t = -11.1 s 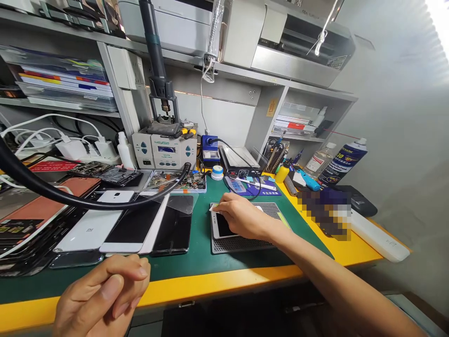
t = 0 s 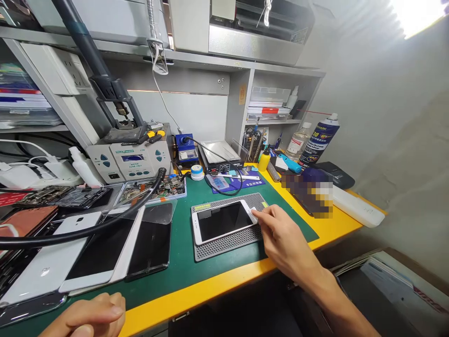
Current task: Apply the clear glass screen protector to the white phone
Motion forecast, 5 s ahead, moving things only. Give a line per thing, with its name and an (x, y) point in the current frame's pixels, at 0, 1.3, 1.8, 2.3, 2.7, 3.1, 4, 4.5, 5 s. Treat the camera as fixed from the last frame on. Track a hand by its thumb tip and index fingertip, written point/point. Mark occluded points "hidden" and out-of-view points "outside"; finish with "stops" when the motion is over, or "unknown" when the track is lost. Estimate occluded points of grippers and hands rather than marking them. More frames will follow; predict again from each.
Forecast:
small white cleaning wipe: (253, 213) (192, 263) (263, 181) (255, 197) stops
clear glass screen protector: hidden hidden hidden hidden hidden hidden (181, 217) (221, 215) (223, 196)
right hand: (260, 222)/(246, 216) (214, 278)/(192, 266) (265, 184)/(259, 185) (267, 183)/(269, 195) (269, 188)/(289, 204) (271, 198)/(292, 212) (250, 206)/(242, 203) (246, 203)/(244, 209) (240, 181)/(239, 191)

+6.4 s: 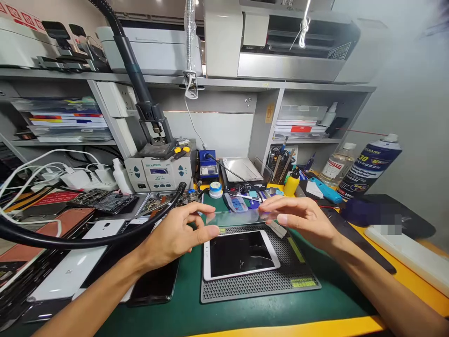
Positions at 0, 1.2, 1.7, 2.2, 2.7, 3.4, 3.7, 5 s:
clear glass screen protector: (237, 218) (236, 219) (234, 224) (236, 228) stops
left hand: (218, 230)/(214, 213) (212, 235)/(215, 210) (217, 231)/(218, 216) (210, 235)/(218, 236) (210, 242)/(216, 243) stops
right hand: (277, 219)/(265, 211) (262, 238)/(255, 214) (261, 231)/(251, 218) (257, 233)/(252, 230) (257, 236)/(252, 232) (257, 238)/(254, 232) (258, 239)/(254, 233) (259, 238)/(256, 230)

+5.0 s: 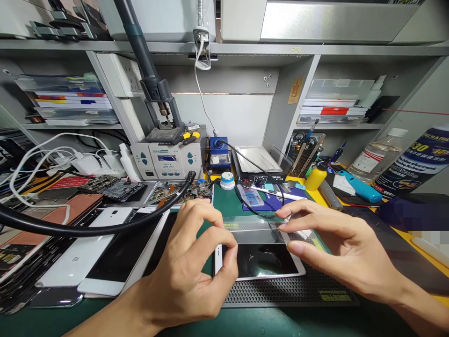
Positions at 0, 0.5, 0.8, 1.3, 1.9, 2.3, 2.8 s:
clear glass screen protector: (254, 230) (254, 230) (254, 228) (262, 214) (274, 232) (276, 236) (273, 238)
left hand: (226, 244)/(234, 247) (226, 244)/(235, 251) (223, 244)/(234, 248) (229, 237)/(230, 247) (237, 231)/(231, 241) (238, 233)/(229, 241) (235, 231)/(226, 243)
right hand: (286, 244)/(283, 232) (287, 245)/(284, 232) (288, 244)/(286, 232) (300, 238)/(297, 226) (298, 247)/(298, 242) (294, 248)/(295, 245) (290, 250)/(286, 244)

